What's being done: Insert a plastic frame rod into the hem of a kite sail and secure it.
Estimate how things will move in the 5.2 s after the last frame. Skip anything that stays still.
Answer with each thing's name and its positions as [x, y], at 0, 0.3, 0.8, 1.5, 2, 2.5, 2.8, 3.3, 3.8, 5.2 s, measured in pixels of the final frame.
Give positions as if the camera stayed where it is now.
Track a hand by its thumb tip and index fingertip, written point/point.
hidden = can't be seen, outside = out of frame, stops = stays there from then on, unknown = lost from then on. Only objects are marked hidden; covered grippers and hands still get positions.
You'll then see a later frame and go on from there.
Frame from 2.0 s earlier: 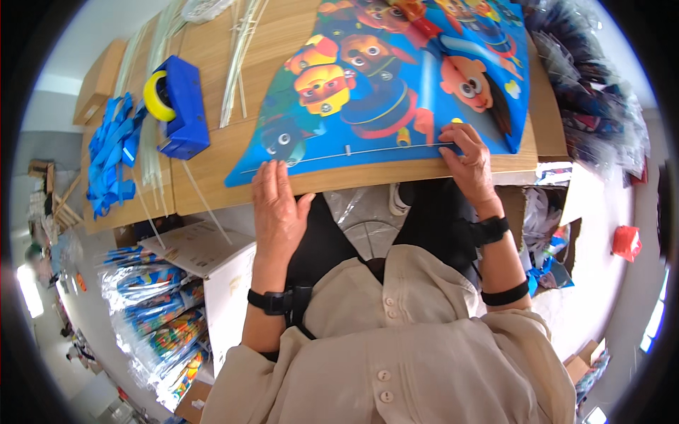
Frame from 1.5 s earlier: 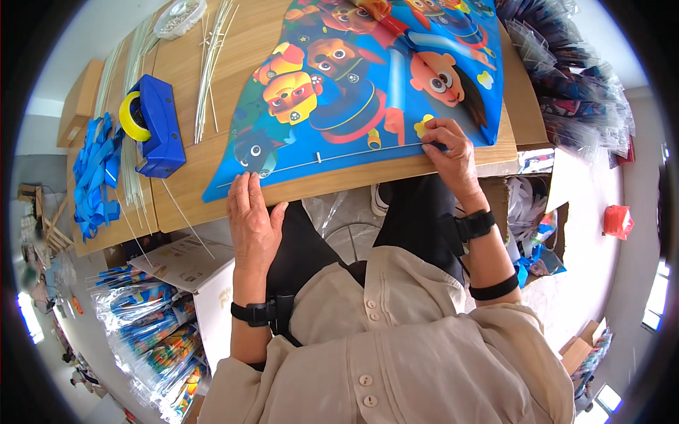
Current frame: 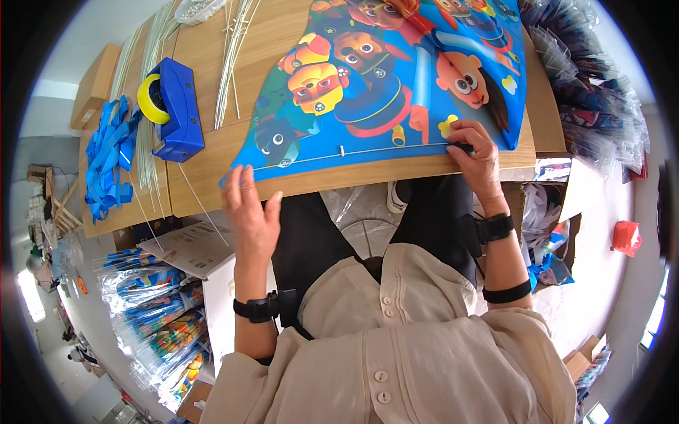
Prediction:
long thin white rod: [201, 206] [201, 206] [196, 217] [211, 248] [213, 244] [210, 232] [210, 230] [209, 237] [209, 240] [192, 197]
left hand: [270, 193]/[247, 169] [198, 223]/[193, 228] [226, 228]/[231, 239] [184, 229]/[192, 227] [190, 131]/[170, 135] [164, 123]/[168, 120] [167, 118]/[167, 123] [182, 217]/[181, 221] [257, 330]/[256, 330] [263, 329]/[262, 328]
right hand: [453, 147]/[454, 139] [453, 145]/[451, 141] [262, 227]/[267, 227] [238, 270]/[244, 278] [245, 272]/[250, 279] [239, 260]/[244, 269] [236, 256]/[242, 265] [230, 253]/[235, 261] [226, 248]/[234, 254] [178, 136]/[182, 140]

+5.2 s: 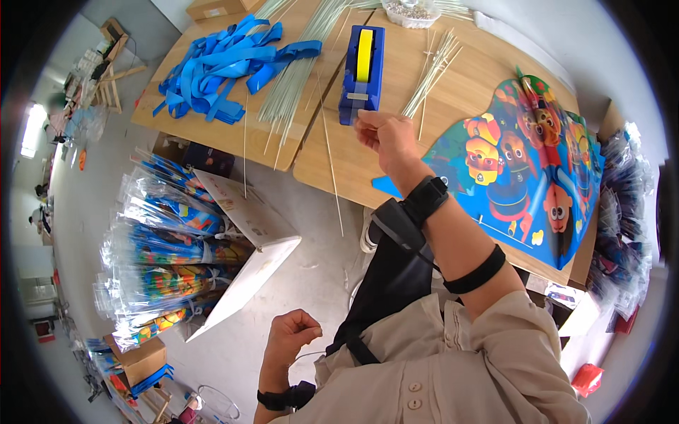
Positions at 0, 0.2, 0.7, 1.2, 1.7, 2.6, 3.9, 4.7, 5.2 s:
long strip of clear tape: [342, 223] [341, 220] [357, 226] [461, 264] [472, 226] [464, 218] stops
left hand: [319, 330]/[316, 328] [317, 329]/[315, 327] [294, 319]/[294, 316] [353, 257]/[353, 254] [372, 188]/[373, 188] [365, 173]/[364, 159] [375, 173]/[373, 160] [375, 173]/[377, 160] [377, 177]/[379, 162]
right hand: [363, 111]/[365, 118] [359, 105]/[361, 112] [413, 130]/[419, 131] [541, 265]/[544, 266] [529, 253]/[528, 256] [528, 247]/[529, 250] stops

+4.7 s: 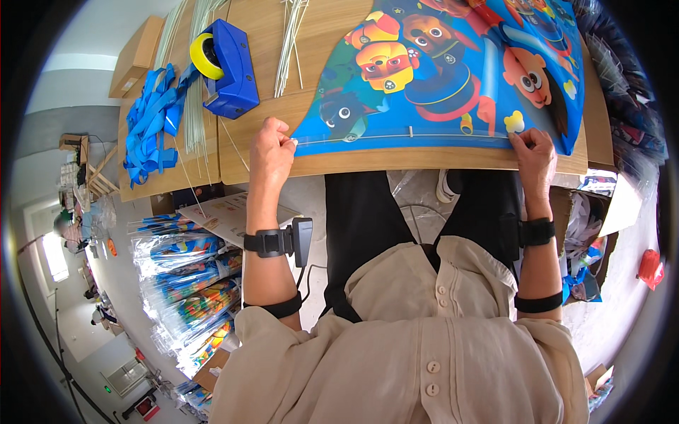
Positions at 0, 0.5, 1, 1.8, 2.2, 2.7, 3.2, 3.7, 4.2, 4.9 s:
left hand: [290, 141]/[284, 129] [292, 143]/[284, 130] [293, 144]/[283, 130] [286, 145]/[272, 137] [305, 167]/[291, 141] [212, 115]/[210, 112] [213, 89]/[214, 92] [212, 103]/[210, 107] [224, 103]/[228, 105] [214, 90]/[203, 86]

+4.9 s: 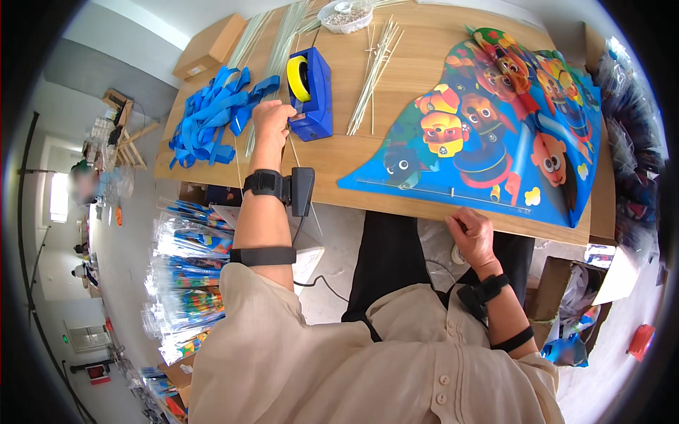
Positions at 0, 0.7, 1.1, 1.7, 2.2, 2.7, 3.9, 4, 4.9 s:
short piece of clear tape: [292, 126] [290, 128] [309, 143] [442, 182] [458, 189] [459, 189] [441, 186] stops
left hand: [293, 108]/[281, 100] [291, 126]/[280, 125] [305, 138]/[300, 141] [430, 180]/[421, 172] [446, 184]/[440, 180] [451, 183]/[442, 178] [424, 169]/[436, 186] [425, 170]/[437, 188] [426, 176]/[436, 193]
right hand: [451, 220]/[455, 221] [450, 220]/[455, 221] [450, 218]/[454, 220] [472, 209]/[474, 214] [469, 212]/[472, 215] [467, 215]/[470, 215] [447, 225]/[466, 190] [448, 225]/[467, 190] [442, 227]/[447, 200]

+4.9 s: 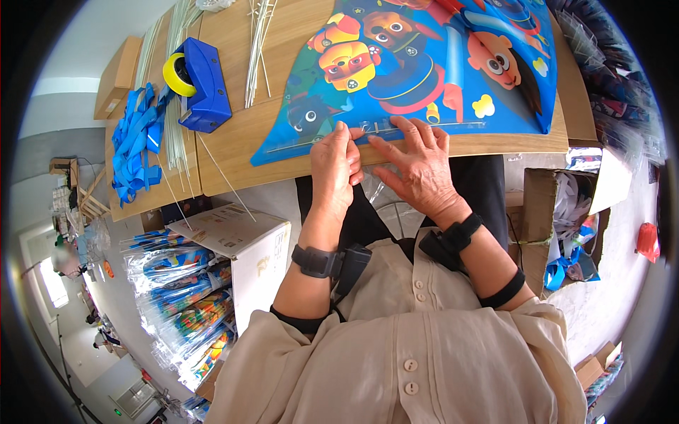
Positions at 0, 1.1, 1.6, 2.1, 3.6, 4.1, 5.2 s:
blue cartoon-printed kite sail: [408, 73] [408, 73] [408, 73] [408, 69] [385, 71] [380, 75] [373, 94]
left hand: [339, 120]/[362, 134] [362, 163]/[348, 124] [270, 153]/[256, 144] [273, 136]/[269, 128] [273, 64]/[268, 67] [271, 58]/[273, 62] [234, 89]/[236, 90]
right hand: [381, 171]/[375, 139] [386, 175]/[391, 121] [418, 132]/[419, 110] [416, 126]/[419, 110] [436, 96]/[447, 103] [434, 99]/[442, 105] [434, 114]/[438, 110]

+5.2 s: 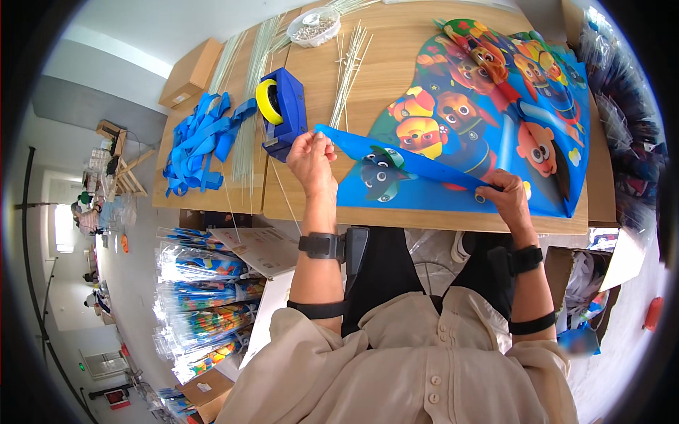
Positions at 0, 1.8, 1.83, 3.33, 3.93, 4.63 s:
blue cartoon-printed kite sail: [435, 167] [436, 155] [436, 155] [442, 163] [452, 131] [518, 104]
left hand: [319, 131]/[320, 133] [375, 134]/[365, 120] [375, 134]/[364, 119] [342, 171]/[337, 172] [394, 193]/[393, 172] [333, 118]/[331, 119]
right hand: [480, 192]/[484, 188] [483, 178]/[488, 175] [482, 178]/[488, 175] [481, 178]/[488, 174] [493, 169]/[498, 167] [555, 121]/[561, 124]

